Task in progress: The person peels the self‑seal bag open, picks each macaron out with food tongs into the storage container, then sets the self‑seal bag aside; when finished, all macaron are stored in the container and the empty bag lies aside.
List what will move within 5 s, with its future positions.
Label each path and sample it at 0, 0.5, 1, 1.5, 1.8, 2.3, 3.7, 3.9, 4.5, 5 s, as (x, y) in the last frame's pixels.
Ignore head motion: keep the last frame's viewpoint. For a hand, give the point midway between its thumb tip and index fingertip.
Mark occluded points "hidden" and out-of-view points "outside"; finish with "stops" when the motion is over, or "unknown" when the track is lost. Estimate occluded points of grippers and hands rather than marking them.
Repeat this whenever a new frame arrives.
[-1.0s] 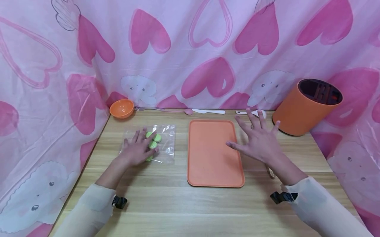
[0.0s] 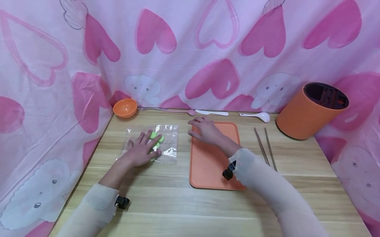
right hand: (188, 128) (179, 127) (175, 128) (177, 129) (177, 128) (180, 127) (173, 138) (175, 138) (172, 145) (177, 151)

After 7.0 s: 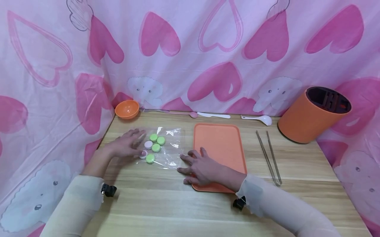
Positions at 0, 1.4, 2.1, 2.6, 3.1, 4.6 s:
metal food tongs: (269, 157) (269, 157) (269, 157) (269, 157) (271, 158) (268, 146)
left hand: (145, 142) (140, 150) stops
right hand: (180, 178) (182, 151) (191, 148) (232, 142) (266, 152) (270, 148)

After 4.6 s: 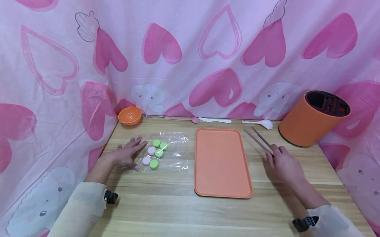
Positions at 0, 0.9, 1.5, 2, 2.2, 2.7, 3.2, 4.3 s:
metal food tongs: (268, 149) (222, 153) (207, 151) (202, 151) (201, 152) (200, 155) (187, 156) (186, 154)
right hand: (271, 152) (227, 156) (209, 152) (205, 153) (205, 156) (205, 160) (195, 161) (195, 160)

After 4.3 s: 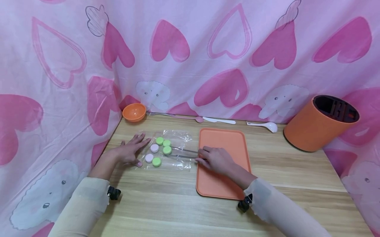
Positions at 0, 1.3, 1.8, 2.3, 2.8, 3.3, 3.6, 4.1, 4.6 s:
metal food tongs: (193, 154) (229, 147) (230, 148) (233, 148) (222, 147) (209, 150) (202, 150) (210, 148) (201, 149)
green macaron: (167, 150) (204, 138) (206, 138) stops
right hand: (199, 160) (234, 152) (235, 153) (239, 153) (226, 152) (212, 155) (206, 155) (214, 153) (204, 154)

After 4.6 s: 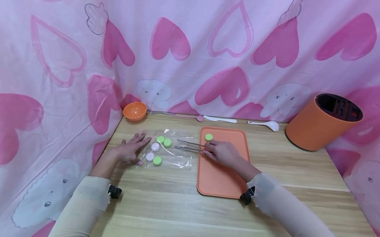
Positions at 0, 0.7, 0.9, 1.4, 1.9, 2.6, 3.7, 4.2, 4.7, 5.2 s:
metal food tongs: (202, 148) (193, 147) (193, 147) (198, 147) (209, 144) (231, 143) (240, 147) (241, 147) (225, 149) (212, 148)
green macaron: (167, 142) (167, 142) (167, 142) (172, 141) (183, 138) (207, 133) (217, 137) stops
right hand: (204, 153) (196, 152) (195, 153) (200, 152) (212, 148) (237, 148) (246, 155) (247, 153) (230, 153) (217, 153)

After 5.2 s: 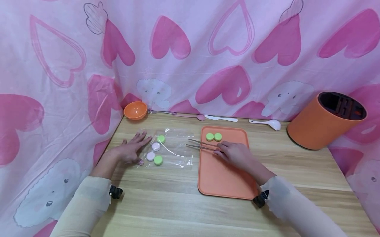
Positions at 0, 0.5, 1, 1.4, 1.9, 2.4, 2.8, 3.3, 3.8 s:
metal food tongs: (213, 147) (207, 147) (198, 144) (190, 142) (188, 142) (193, 140) (200, 140) (214, 141) (222, 142)
green macaron: (161, 139) (161, 139) (161, 139) (161, 139) (160, 139) (165, 137) (173, 136) (187, 137) (196, 136)
right hand: (217, 152) (210, 151) (201, 150) (194, 148) (190, 147) (195, 145) (204, 145) (218, 146) (227, 145)

